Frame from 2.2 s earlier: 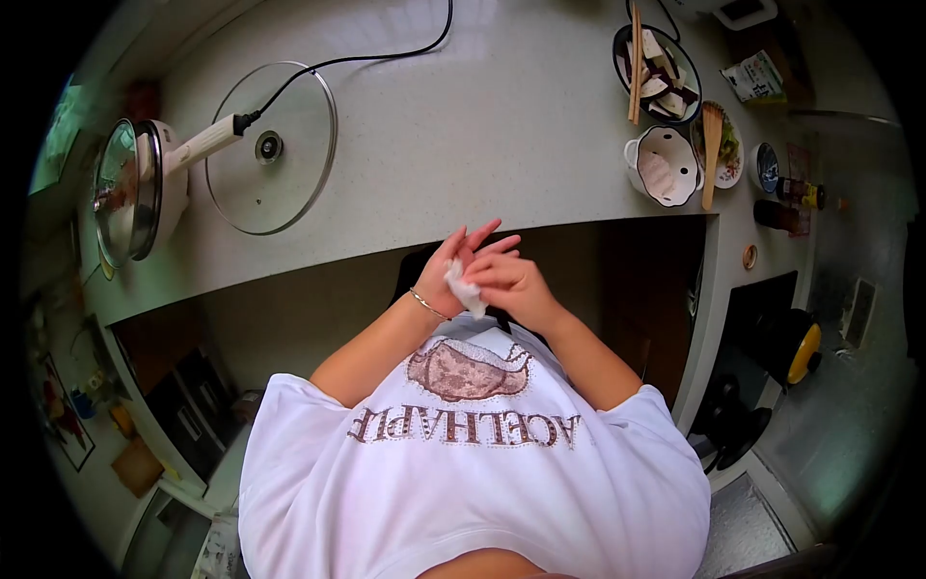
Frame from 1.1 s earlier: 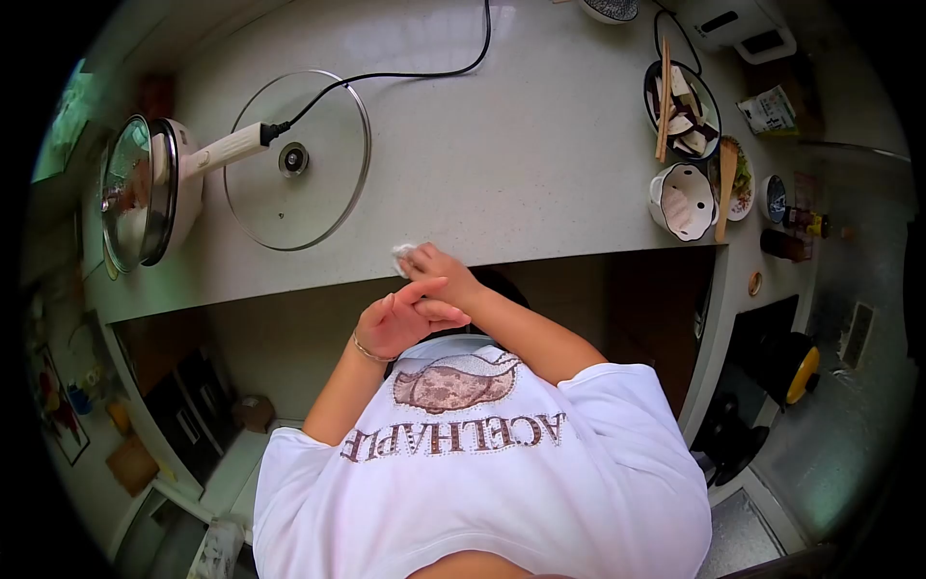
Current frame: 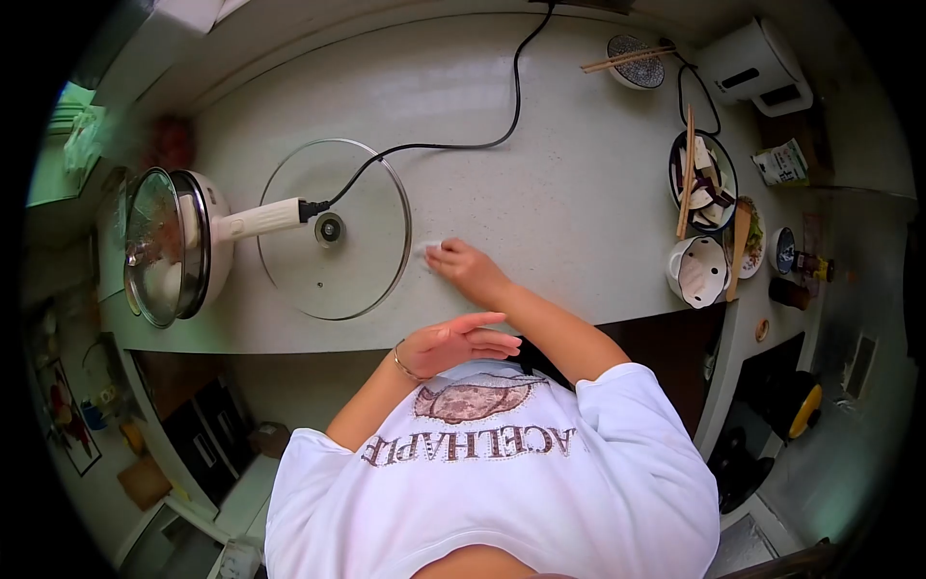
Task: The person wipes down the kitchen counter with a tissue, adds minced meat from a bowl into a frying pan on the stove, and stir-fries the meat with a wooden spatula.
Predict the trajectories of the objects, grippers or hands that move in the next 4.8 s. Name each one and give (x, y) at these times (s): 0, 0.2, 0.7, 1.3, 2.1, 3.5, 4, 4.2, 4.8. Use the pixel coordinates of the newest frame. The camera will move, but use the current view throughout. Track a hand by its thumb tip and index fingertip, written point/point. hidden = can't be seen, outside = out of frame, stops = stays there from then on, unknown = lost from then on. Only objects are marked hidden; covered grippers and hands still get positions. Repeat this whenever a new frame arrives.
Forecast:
crumpled white tissue: (430, 253) (481, 220) (499, 278) (511, 312) (498, 197) (512, 210) stops
floral plate of chopped peppers: (750, 239) (750, 239) (750, 239) (750, 239) (750, 239) (753, 244) (797, 296) (815, 353) (786, 447)
wooden spatula: (739, 248) (739, 248) (739, 248) (739, 248) (739, 248) (739, 248) (787, 308) (802, 359) (772, 454)
left hand: (447, 329)/(507, 314) (442, 328)/(501, 320) (450, 314)/(482, 313) (513, 294)/(548, 275) (479, 304)/(477, 327) (687, 360)/(695, 361) (756, 365)/(757, 361) (800, 330)/(793, 321) (800, 400)/(784, 416)
right hand: (447, 270)/(432, 259) (501, 234)/(489, 219) (503, 280)/(494, 268) (514, 355)/(513, 337) (505, 224)/(503, 213) (746, 270)/(744, 265) (792, 324)/(788, 318) (807, 373)/(804, 364) (773, 463)/(769, 455)

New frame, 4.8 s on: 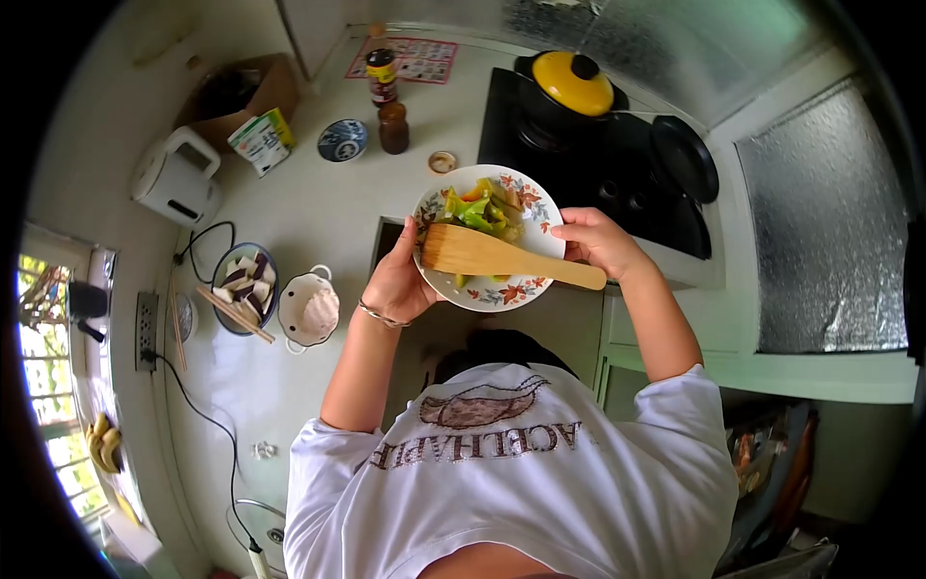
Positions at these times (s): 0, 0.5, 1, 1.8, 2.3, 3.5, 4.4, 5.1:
floral plate of chopped peppers: (489, 237) (638, 207) (715, 171) (698, 150) hidden (543, 198) (360, 222) (332, 212)
wooden spatula: (506, 258) (668, 231) (766, 199) (736, 169) (743, 173) (624, 194) (393, 202) (352, 190)
left hand: (409, 217)/(458, 221) (581, 186)/(598, 191) (687, 158)/(690, 159) (677, 131)/(680, 138) unknown
right hand: (555, 226)/(542, 230) (690, 244)/(685, 251) (769, 228)/(765, 224) (734, 197)/(737, 200) (741, 193)/(741, 195) (651, 230)/(648, 216) (452, 212)/(434, 200) (402, 190)/(381, 184)

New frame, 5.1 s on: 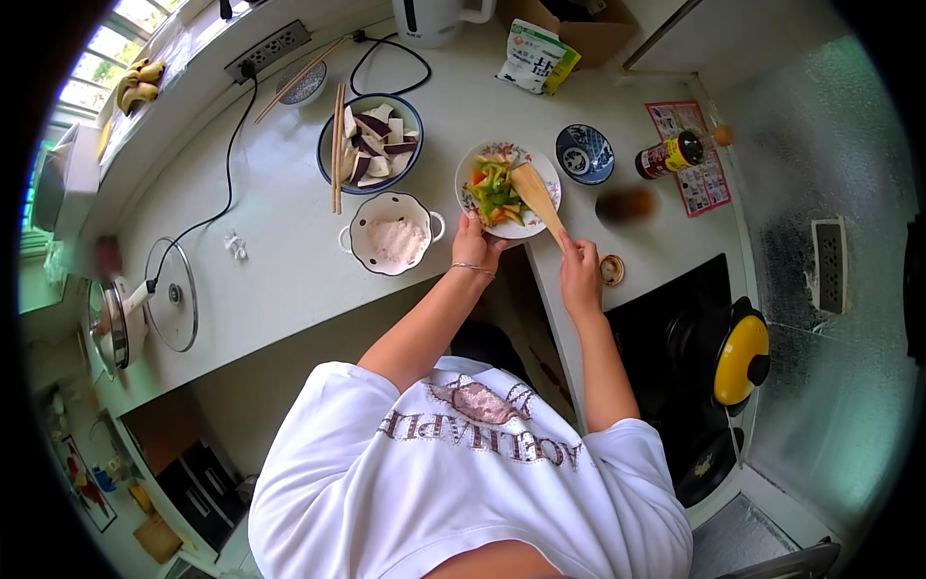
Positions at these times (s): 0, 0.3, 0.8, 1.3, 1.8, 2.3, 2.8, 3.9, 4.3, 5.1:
wooden spatula: (544, 207) (540, 191) (554, 193) (541, 206) (559, 342) (662, 530) (719, 537) (741, 515) (737, 509) (720, 519)
white polka-dot bowl with handles: (391, 233) (391, 233) (391, 233) (397, 239) (467, 268) (666, 457) (724, 487) (736, 484) (739, 472) (740, 471)
pink minced meat: (395, 240) (395, 240) (395, 240) (400, 247) (466, 255) (643, 424) (705, 465) (719, 454) (719, 443) (708, 461)
left hand: (475, 210)/(482, 199) (475, 203)/(478, 197) (347, 266)/(352, 268) (356, 247)/(365, 256) (399, 280)/(406, 299) (646, 456)/(635, 471) (719, 492)/(715, 500) (739, 483)/(729, 490) (744, 475)/(733, 477) (729, 484)/(733, 477)
right hand: (569, 257)/(565, 232) (574, 239)/(566, 212) (584, 251)/(580, 222) (566, 267)/(563, 235) (572, 429)/(581, 412) (636, 550)/(645, 552) (715, 547)/(718, 544) (745, 524)/(746, 519) (734, 518)/(735, 515) (716, 524)/(717, 522)

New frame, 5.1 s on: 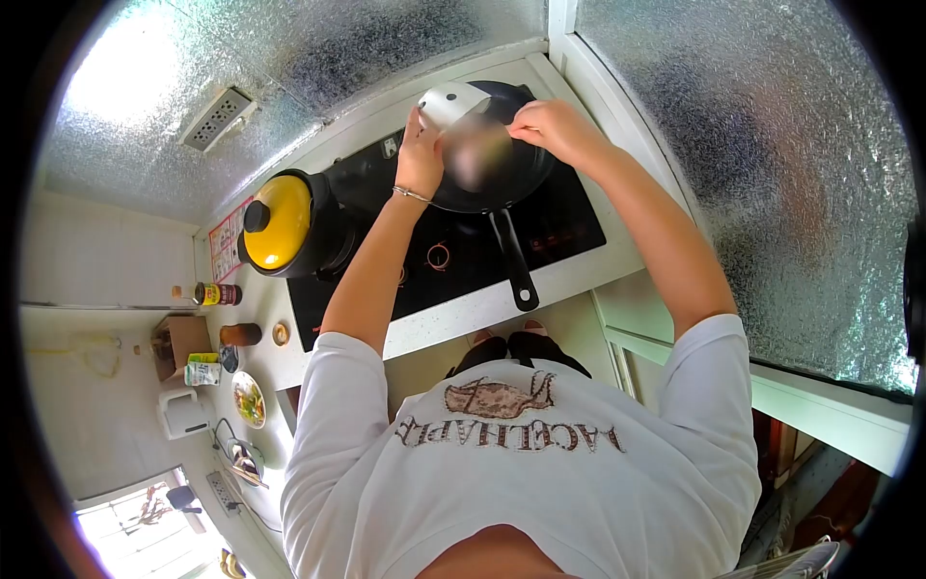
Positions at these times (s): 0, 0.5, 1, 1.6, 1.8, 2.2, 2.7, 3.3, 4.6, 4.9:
wooden spatula: (506, 132) (442, 98) (317, 320) (363, 551) outside outside outside (459, 471) (522, 178) (518, 169)
white polka-dot bowl with handles: (450, 107) (370, 111) (314, 239) (330, 442) (419, 491) (560, 538) (561, 529) (427, 320) (248, 388) (293, 506)
left hand: (448, 135)/(438, 132) (341, 135)/(347, 137) (280, 281)/(293, 290) (308, 466)/(322, 478) (385, 511)/(399, 517) (511, 556)/(525, 558) (510, 551)/(522, 553) (363, 381)/(376, 342) (259, 430)/(266, 441) (309, 520)/(312, 524)
right hand: (520, 135)/(522, 131) (492, 108)/(488, 94) (353, 330)/(352, 303) (395, 563)/(393, 555) outside outside outside (501, 483)/(498, 466) (575, 191)/(563, 169) (567, 216)/(563, 190)

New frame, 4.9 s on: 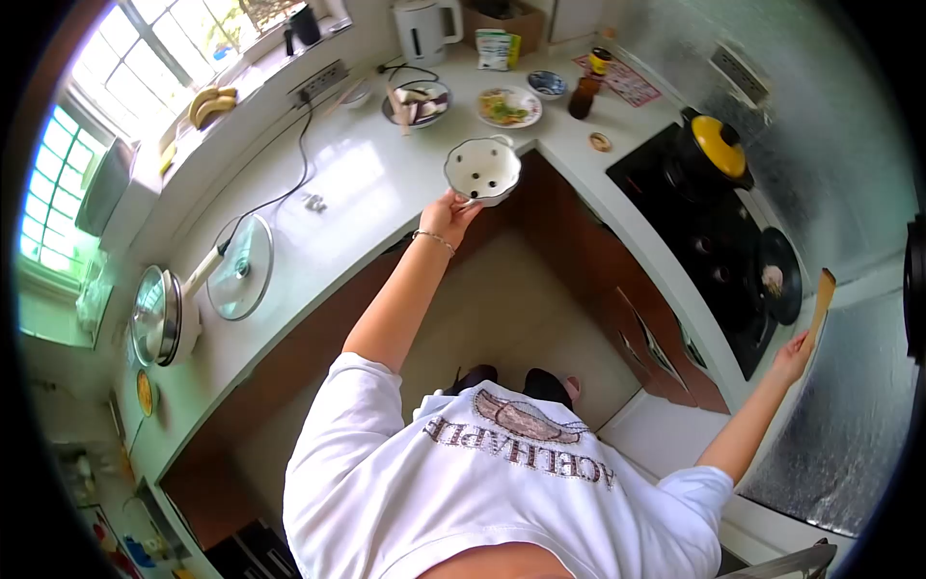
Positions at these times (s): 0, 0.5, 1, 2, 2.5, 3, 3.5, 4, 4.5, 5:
wooden spatula: (820, 308) (802, 326) (804, 354) (805, 303) (803, 312) (790, 375) (694, 443) outside (322, 496) (410, 371)
white polka-dot bowl with handles: (482, 169) (382, 180) stops
left hand: (454, 193)/(458, 198) (367, 207)/(373, 211) (353, 233)/(364, 233) (470, 360)/(464, 361) (456, 398)/(448, 400) (566, 417)/(562, 407) outside outside (334, 511)/(351, 525) (413, 394)/(420, 409)
right hand: (812, 339)/(813, 333) (790, 373)/(793, 363) (800, 384)/(805, 379) (808, 320)/(808, 312) (812, 326)/(812, 321) (792, 408)/(794, 399) (671, 482)/(680, 473) outside (327, 535)/(327, 531) (494, 430)/(498, 425)

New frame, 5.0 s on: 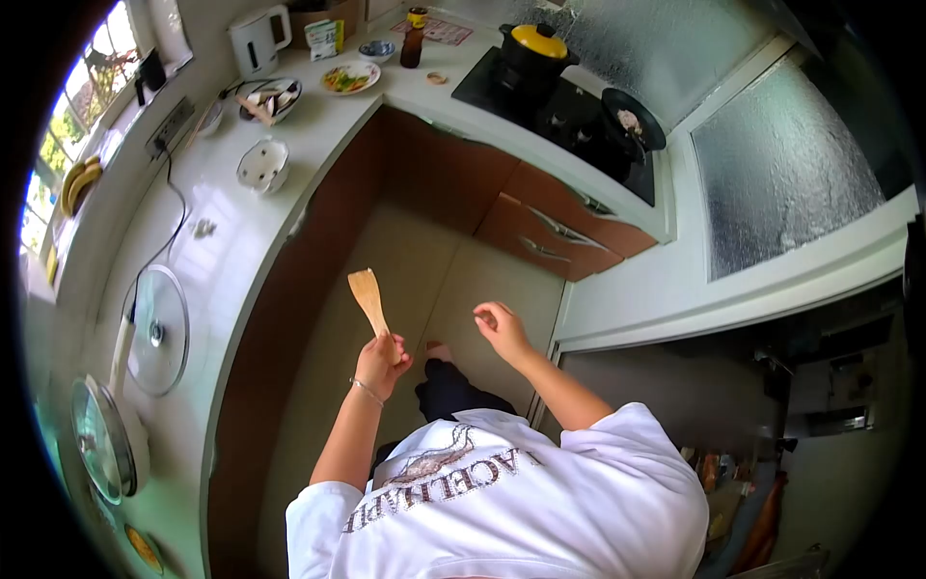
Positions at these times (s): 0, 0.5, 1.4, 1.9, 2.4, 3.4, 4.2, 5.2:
wooden spatula: (372, 307) (426, 206) (405, 207) (396, 217) (355, 285) (309, 553) (280, 568) outside
black frying pan: (632, 120) (632, 120) (633, 118) (644, 109) (617, 144) (467, 268) (438, 303) (359, 325)
pink minced meat: (629, 122) (629, 122) (630, 115) (641, 106) (609, 140) (453, 284) (426, 324) (354, 350)
left hand: (387, 329)/(402, 340) (444, 235)/(453, 246) (423, 234)/(432, 241) (413, 243)/(424, 248) (371, 325)/(389, 328) (336, 574)/(351, 570) outside outside
right hand: (481, 320)/(481, 313) (466, 255)/(455, 270) (643, 139)/(638, 145) (648, 141)/(649, 145) (640, 201)/(641, 208) (492, 430)/(497, 435) (459, 484)/(465, 487) (416, 503)/(425, 507)

